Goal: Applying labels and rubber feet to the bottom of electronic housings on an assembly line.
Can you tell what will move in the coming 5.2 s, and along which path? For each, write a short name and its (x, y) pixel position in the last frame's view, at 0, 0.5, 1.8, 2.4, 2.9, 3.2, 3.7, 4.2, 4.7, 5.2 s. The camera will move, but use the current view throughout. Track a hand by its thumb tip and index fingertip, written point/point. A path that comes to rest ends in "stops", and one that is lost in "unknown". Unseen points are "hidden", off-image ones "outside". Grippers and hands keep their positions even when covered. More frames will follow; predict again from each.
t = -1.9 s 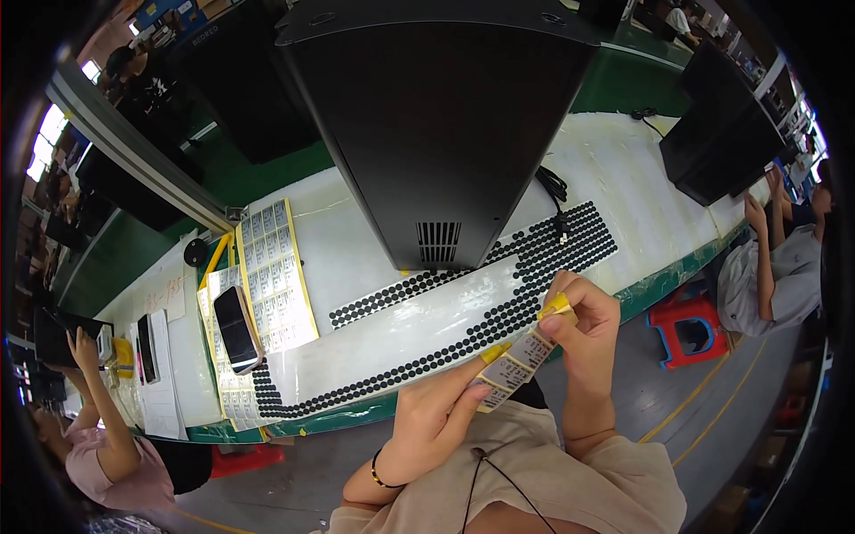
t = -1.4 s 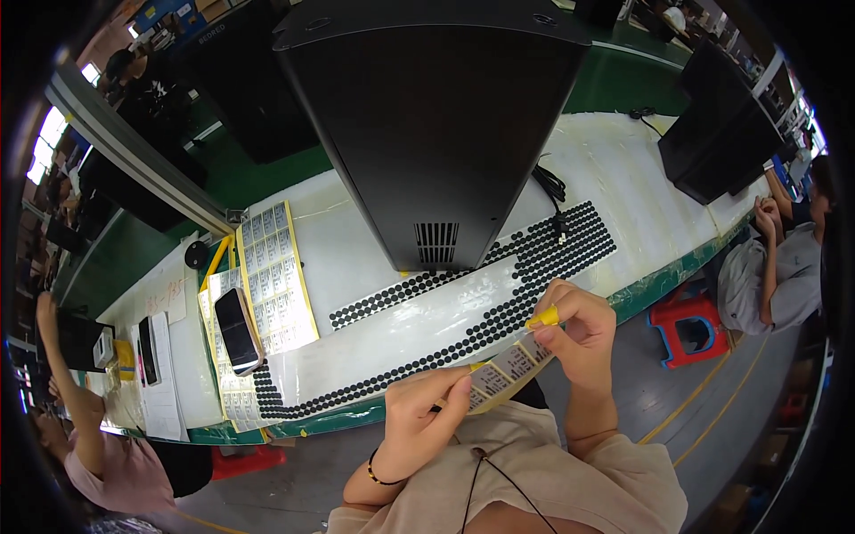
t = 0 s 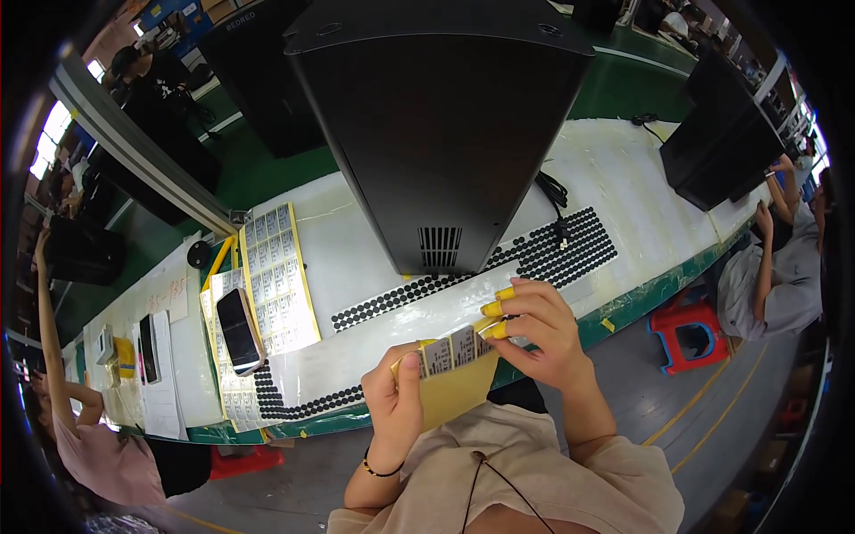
black dehumidifier housing: (438, 140) (438, 140) (447, 110) (463, 223) (468, 231) (462, 232) (457, 234) (455, 238) (443, 201) (446, 131)
yellow-backed label sheet: (454, 374) (349, 349) (349, 321) stops
silver product label: (489, 328) (544, 319) (595, 52) (516, 260) (502, 307) (492, 305) (490, 296) (472, 347) (426, 179) outside
left hand: (408, 354)/(427, 356) (254, 329)/(279, 320) (293, 208)/(253, 58) (353, 446)/(292, 438) (360, 481)/(269, 462) (348, 473)/(257, 448) (344, 482)/(248, 458) (355, 492)/(258, 459) (324, 443)/(230, 349) (305, 25)/outside
right hand: (491, 339)/(501, 331) (562, 329)/(581, 323) unknown

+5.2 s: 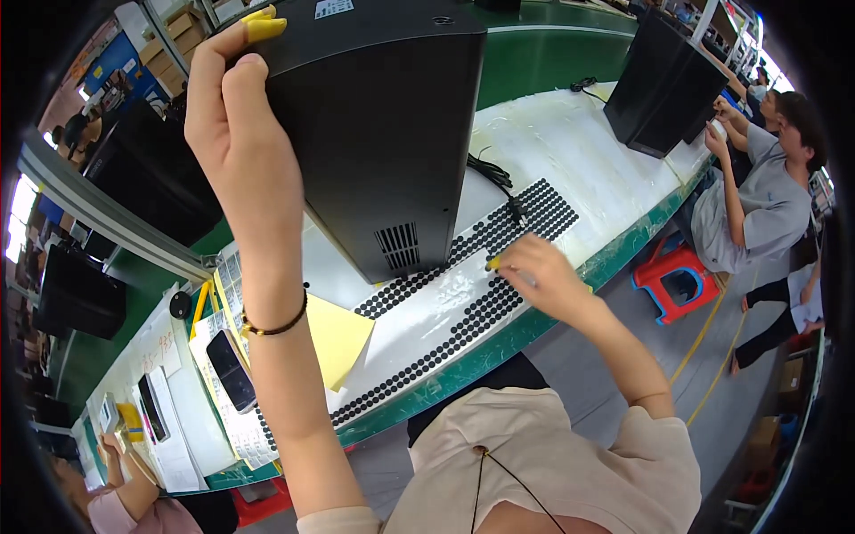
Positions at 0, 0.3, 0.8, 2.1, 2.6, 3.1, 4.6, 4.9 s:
black dehumidifier housing: (381, 133) (364, 120) (364, 120) (364, 120) (364, 120) (364, 120) (364, 106) (358, 186)
silver product label: (334, 7) (332, 8) (332, 8) (332, 8) (332, 8) (332, 8) (349, 20) (338, 154)
round black rubber foot: hidden hidden hidden hidden hidden hidden (260, 171) (283, 409)
round black rubber foot: hidden hidden hidden hidden outside outside (563, 61) (620, 332)
left hand: (238, 65)/(264, 30) (301, 172)/(302, 119) (473, 331)/(481, 291) (486, 333)/(488, 310) (463, 326)/(462, 303) (278, 211)/(203, 192) (171, 157)/(76, 150) unknown
right hand: (508, 272)/(507, 266) (510, 293)/(498, 285) (502, 291)/(503, 283) (440, 14)/outside outside outside (560, 71)/(579, 44) (566, 370)/(581, 340)

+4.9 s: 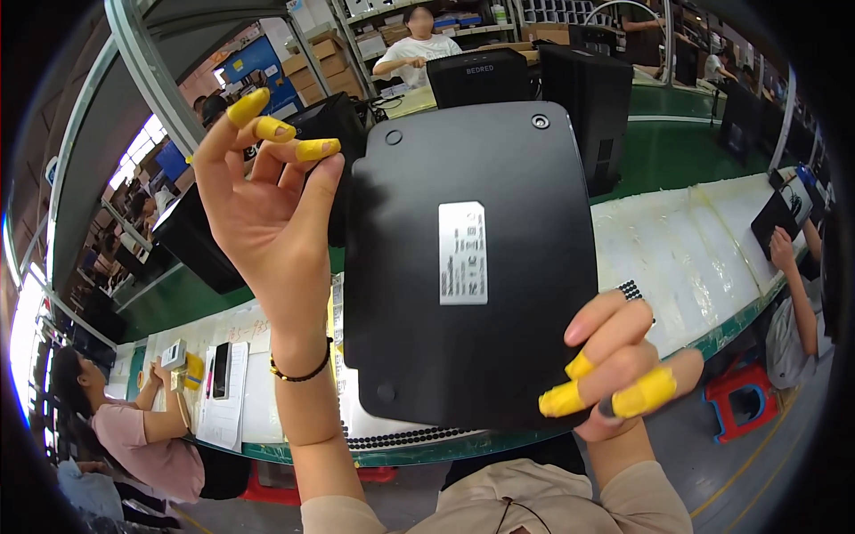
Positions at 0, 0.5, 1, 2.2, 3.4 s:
black dehumidifier housing: (470, 267) (465, 281) (464, 270) (470, 281) (480, 287)
silver product label: (462, 254) (459, 281) (458, 256) (461, 273) (469, 286)
round black rubber foot: (386, 392) (386, 417) (382, 395) (386, 409) (390, 420)
round black rubber foot: (607, 407) (595, 441) (599, 416) (596, 433) (542, 128)
left hand: (333, 159)/(254, 104) (377, 149)/(311, 75) (380, 157)/(310, 71) (374, 143)/(308, 65) (388, 156)/(392, 107)
right hand: (559, 418)/(582, 408) (539, 451)/(573, 444) (538, 438)/(567, 419) (544, 451)/(576, 440) (566, 125)/(576, 115)

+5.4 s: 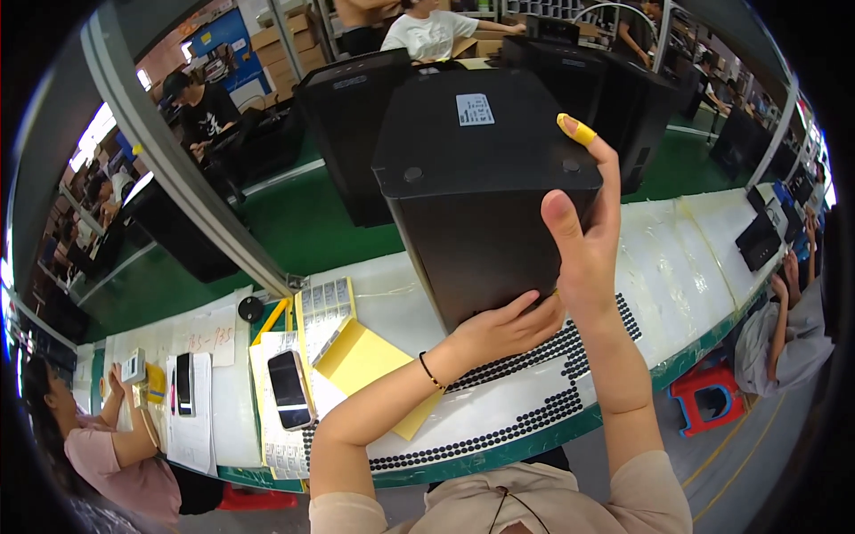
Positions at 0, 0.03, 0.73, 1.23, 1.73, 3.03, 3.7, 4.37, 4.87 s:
black dehumidifier housing: (481, 194) (470, 197) (292, 183) (290, 160) (280, 153) (270, 163) (293, 151) (316, 159) (316, 159)
black dehumidifier housing: (561, 73) (561, 73) (561, 73) (561, 73) (561, 73) (561, 73) (579, 110) (592, 116) (609, 182)
silver product label: (474, 109) (466, 109) (271, 120) (277, 120) (256, 110) (252, 107) hidden hidden hidden
round black rubber foot: (413, 174) (405, 174) (258, 192) (260, 186) hidden hidden hidden hidden hidden
left hand: (536, 327)/(554, 312) (535, 326)/(554, 311) (388, 286)/(407, 261) (346, 258)/(369, 234) (334, 238)/(352, 217) (332, 208)/(329, 179) (350, 205)/(346, 170) (524, 178)/(522, 177) (549, 193)/(566, 189)
right hand: (539, 199)/(567, 128) (528, 196)/(555, 125) (336, 133)/(341, 121) (327, 151)/(332, 131) (282, 117)/(291, 107) (259, 128)/(272, 107) (601, 59)/(629, 62) (623, 78)/(649, 87) (679, 213)/(667, 189)

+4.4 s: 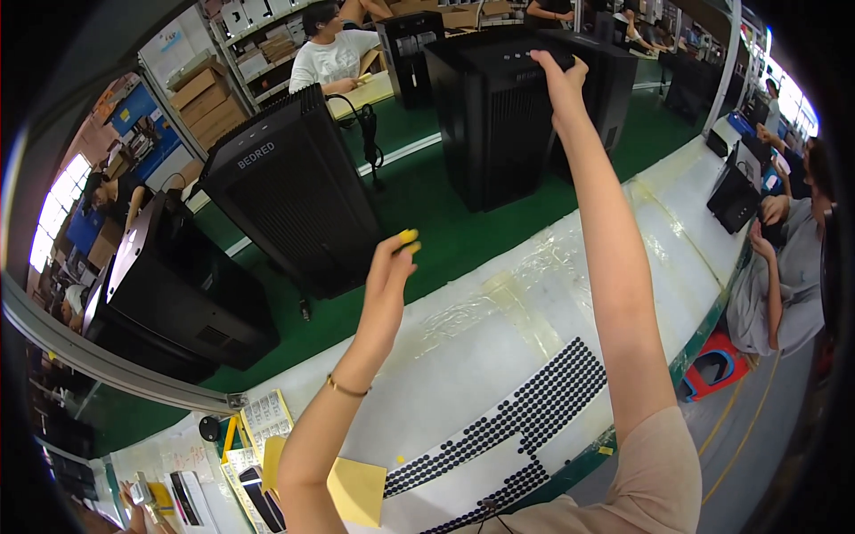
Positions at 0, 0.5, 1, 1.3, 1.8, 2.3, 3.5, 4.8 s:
black dehumidifier housing: (497, 120) (521, 230) (553, 261) (582, 366) (404, 382) (378, 357) (394, 402) (394, 402)
left hand: (408, 251)/(412, 240) (458, 242)/(481, 226) (428, 281)/(456, 276) (479, 430)/(423, 270) (460, 462)/(361, 406) (471, 496)/(424, 481) (502, 455)/(504, 438) (511, 450)/(509, 443)
right hand: (530, 57)/(569, 58) (636, 244)/(616, 203) (642, 351)/(614, 325) (620, 342)/(593, 319) (452, 277)/(437, 257) (473, 284)/(466, 274) (523, 438)/(515, 431) (527, 431)/(530, 426)

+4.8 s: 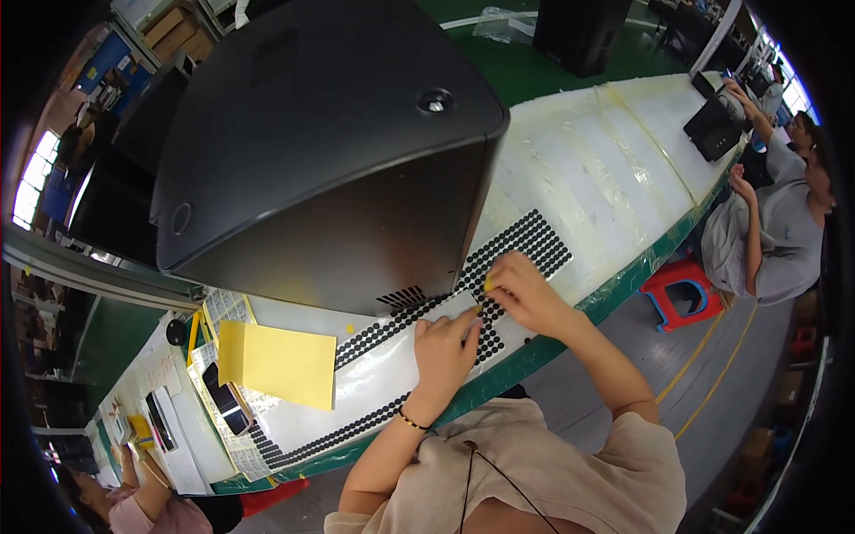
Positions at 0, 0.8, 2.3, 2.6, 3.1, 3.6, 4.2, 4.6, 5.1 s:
round black rubber foot: hidden (411, 81) hidden hidden (435, 119) (435, 119) (435, 119) (435, 119) (434, 129)
round black rubber foot: hidden hidden (224, 205) (224, 215) (219, 213) (219, 213) (219, 213) (219, 213) (213, 231)
round black rubber foot: hidden hidden (536, 109) (531, 112) outside hidden hidden hidden hidden
left hand: (475, 321)/(473, 313) (478, 326)/(470, 327) (198, 218)/(197, 209) (194, 234)/(194, 225) (132, 204)/(95, 157) (187, 115)/(156, 79) (224, 48)/(214, 23) (233, 39)/(225, 12) (208, 61)/(209, 35)
right hand: (491, 297)/(493, 290) (430, 108)/(440, 61) (516, 112)/(552, 97) (515, 122)/(541, 97) outside outside outside outside outside

